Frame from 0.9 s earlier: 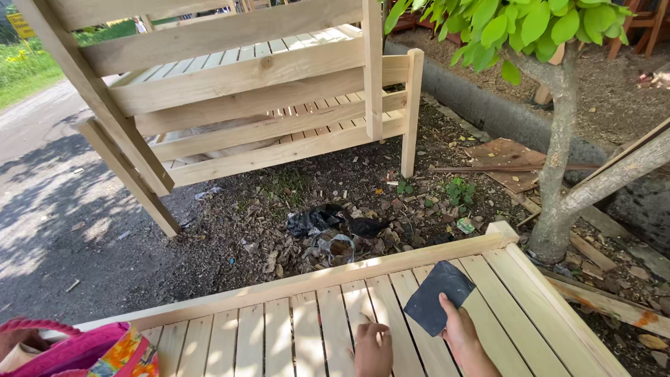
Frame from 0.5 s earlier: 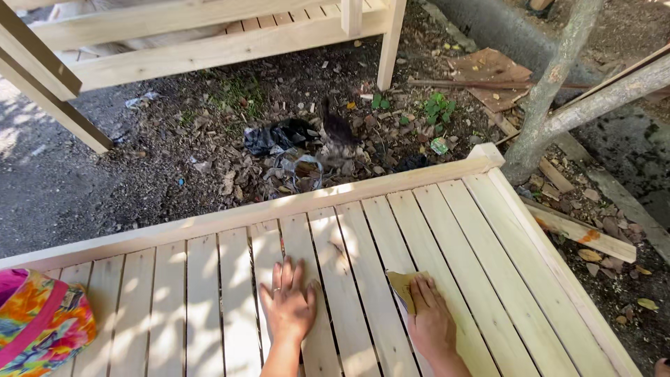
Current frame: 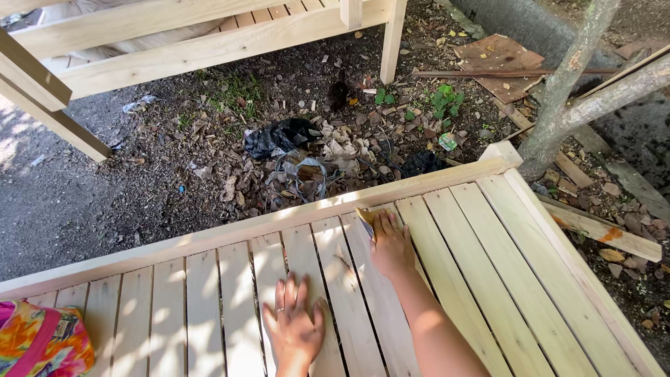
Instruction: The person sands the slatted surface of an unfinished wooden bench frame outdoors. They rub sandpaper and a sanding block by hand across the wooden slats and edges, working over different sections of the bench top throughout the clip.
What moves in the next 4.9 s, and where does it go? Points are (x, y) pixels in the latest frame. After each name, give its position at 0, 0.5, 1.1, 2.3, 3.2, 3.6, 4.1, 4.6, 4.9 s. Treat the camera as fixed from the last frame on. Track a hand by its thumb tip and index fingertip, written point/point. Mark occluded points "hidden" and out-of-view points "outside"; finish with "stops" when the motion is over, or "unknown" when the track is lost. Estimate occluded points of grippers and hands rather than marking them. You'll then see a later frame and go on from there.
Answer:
sandpaper sheet, dark gray with tan backing: (368, 222) (419, 342) (377, 253) (409, 322) (444, 234) (488, 265) (483, 277) (399, 283) (378, 308)
left hand: (317, 305)/(303, 274) (333, 292)/(302, 268) (335, 292)/(309, 266) (335, 292)/(309, 270) (386, 253)/(401, 248) (402, 269)/(408, 273) (413, 283)/(420, 288) (351, 284)/(342, 272) (334, 309)/(317, 279)
right hand: (371, 238)/(378, 212) (428, 355)/(427, 324) (386, 274)/(386, 245) (417, 341)/(416, 305) (450, 247)/(427, 240) (495, 281)/(466, 270) (458, 298)/(450, 274) (407, 306)/(410, 289) (387, 326)/(396, 292)

